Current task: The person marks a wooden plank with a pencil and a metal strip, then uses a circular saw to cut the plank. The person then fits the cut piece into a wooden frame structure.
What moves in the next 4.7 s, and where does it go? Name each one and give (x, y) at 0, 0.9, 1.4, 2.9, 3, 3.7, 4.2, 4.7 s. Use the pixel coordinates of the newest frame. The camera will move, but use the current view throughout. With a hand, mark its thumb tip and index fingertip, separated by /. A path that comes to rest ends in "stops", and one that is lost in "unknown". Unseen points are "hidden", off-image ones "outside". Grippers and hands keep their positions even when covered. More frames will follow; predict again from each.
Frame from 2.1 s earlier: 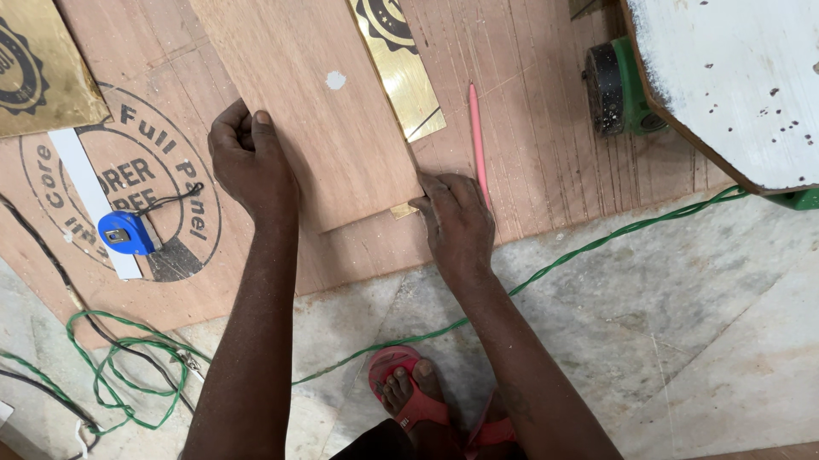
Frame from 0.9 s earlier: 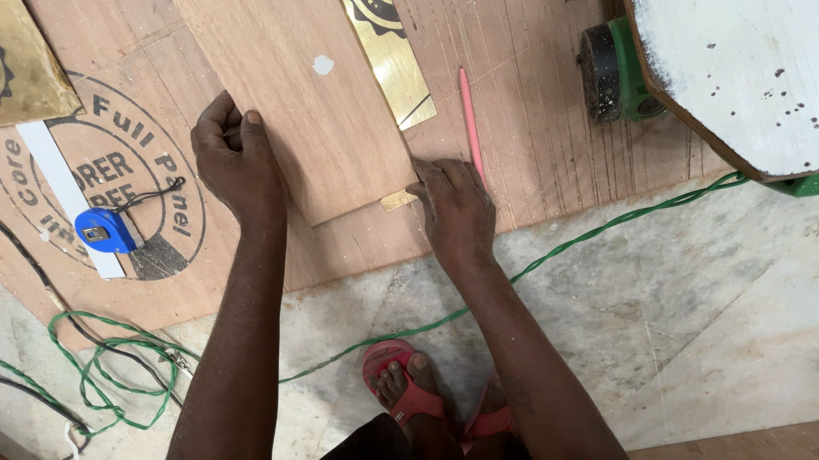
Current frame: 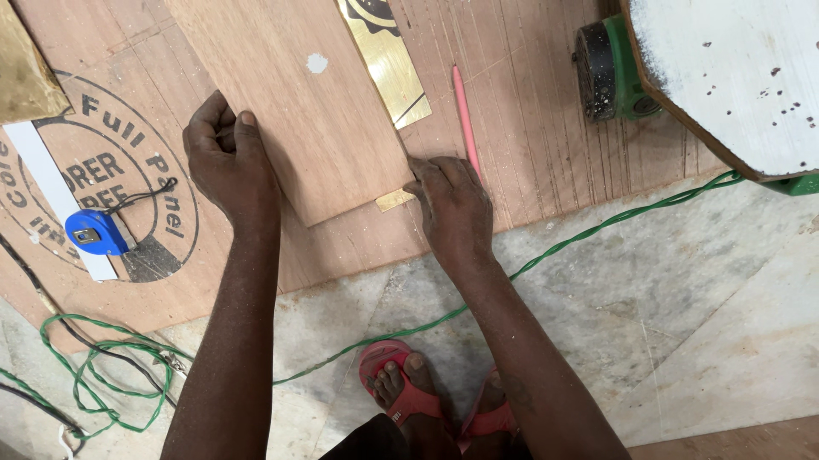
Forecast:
left hand: (244, 116)/(222, 98) (242, 107)/(225, 98) (237, 101)/(228, 98) outside outside outside outside outside
right hand: (412, 185)/(415, 160) (416, 189)/(396, 145) stops

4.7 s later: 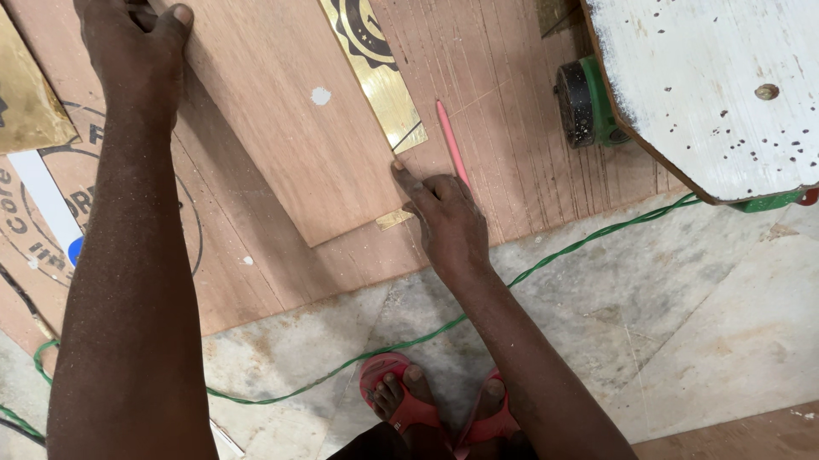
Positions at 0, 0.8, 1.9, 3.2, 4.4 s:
pink pen: (454, 149) (454, 149) (454, 149) (332, 262) (255, 234)
green circular saw with board base: (710, 87) (710, 87) (710, 87) (710, 87) (641, 79)
left hand: (178, 16)/(155, 10) (174, 19)/(153, 14) (307, 119)/outside (364, 146)/outside (363, 149)/outside
right hand: (415, 206)/(395, 165) (417, 205)/(397, 166) (417, 207)/(395, 168) (337, 271)/(333, 252) (792, 167)/(787, 99)

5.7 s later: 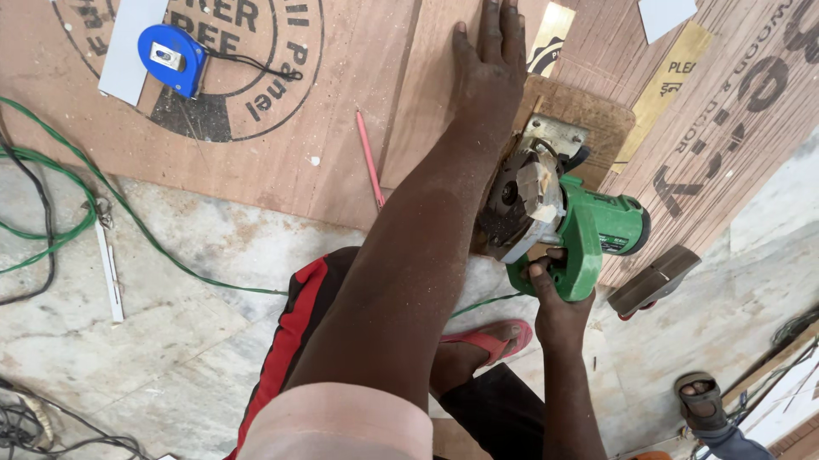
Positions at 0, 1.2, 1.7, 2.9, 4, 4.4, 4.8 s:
green circular saw with board base: (561, 198) (559, 209) (557, 208) (706, 217) (670, 245) stops
left hand: (489, 91)/(520, 17) (481, 81)/(521, 9) (485, 71)/(526, 9) (471, 145)/(514, 21) (449, 125)/(450, 31) (405, 148)/(389, 134) (402, 145)/(388, 135)
right hand: (535, 269)/(551, 252) (533, 286)/(540, 263) (536, 286)/(544, 261) (709, 310)/(710, 293) (642, 354)/(613, 345) (484, 196)/(498, 183) (485, 194)/(495, 181)

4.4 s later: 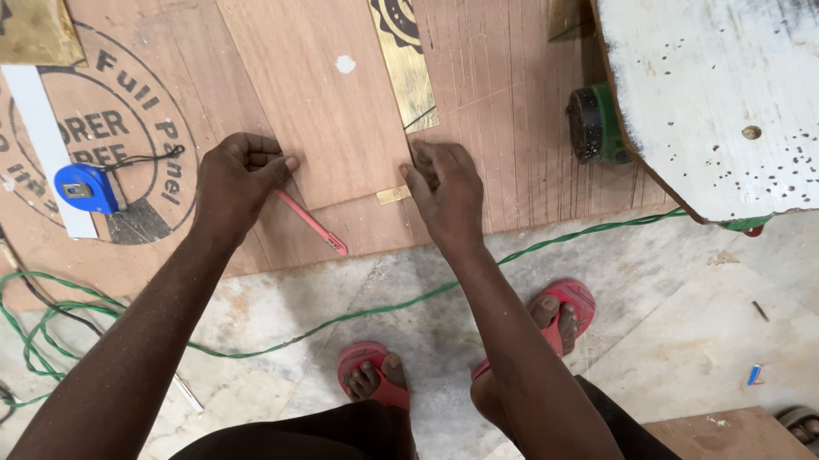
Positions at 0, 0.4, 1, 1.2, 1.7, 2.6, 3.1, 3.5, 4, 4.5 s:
left hand: (294, 162)/(278, 156) (292, 160)/(279, 158) (290, 159)/(279, 157) (291, 157)/(280, 156) (290, 158)/(280, 155) outside outside outside outside outside

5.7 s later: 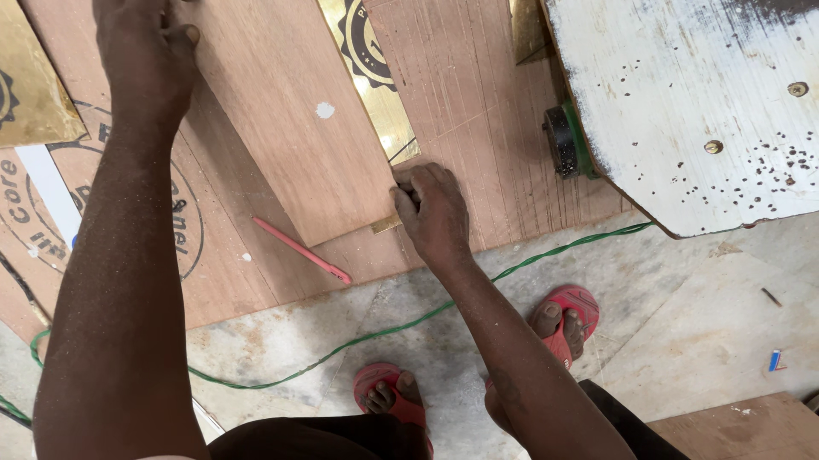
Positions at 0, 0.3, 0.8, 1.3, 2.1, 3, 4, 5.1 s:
green circular saw with board base: (697, 100) (697, 100) (697, 100) (697, 100) (695, 75) (492, 161) (473, 160) (449, 127)
left hand: (188, 31)/(173, 17) (275, 96)/(210, 4) (346, 155)/outside (371, 155)/(276, 8) (367, 157)/(271, 9) (304, 96)/outside (323, 92)/outside (338, 92)/outside
right hand: (396, 192)/(399, 182) (396, 191)/(398, 179) (395, 191)/(398, 178) (401, 191)/(407, 180) (731, 183)/(716, 166) (493, 287)/(503, 261) (484, 272)/(493, 236) (461, 229)/(475, 184)

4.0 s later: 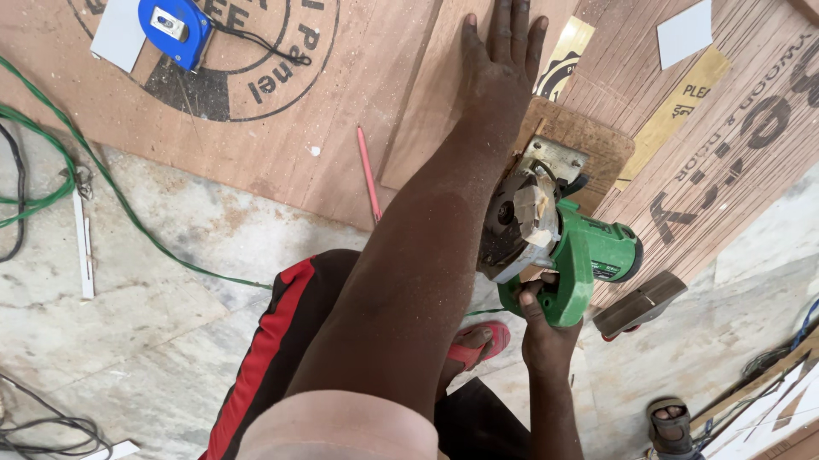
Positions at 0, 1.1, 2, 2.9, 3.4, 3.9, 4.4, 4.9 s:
green circular saw with board base: (558, 220) (572, 193) (601, 153) (634, 102) (649, 89) (651, 82) (619, 134) (576, 199)
left hand: (483, 80)/(544, 9) (494, 91)/(544, 12) (485, 84)/(545, 9) (491, 87)/(547, 6) (493, 92)/(545, 6) (490, 99)/(543, 11) (495, 99)/(546, 11) (473, 131)/(529, 23)
right hand: (524, 295)/(544, 277) (548, 265)/(572, 244) (577, 228)/(603, 202) (613, 172)/(641, 143) (624, 157)/(652, 127) (626, 152)/(654, 123) (611, 201)/(633, 173) (552, 273)/(569, 244)

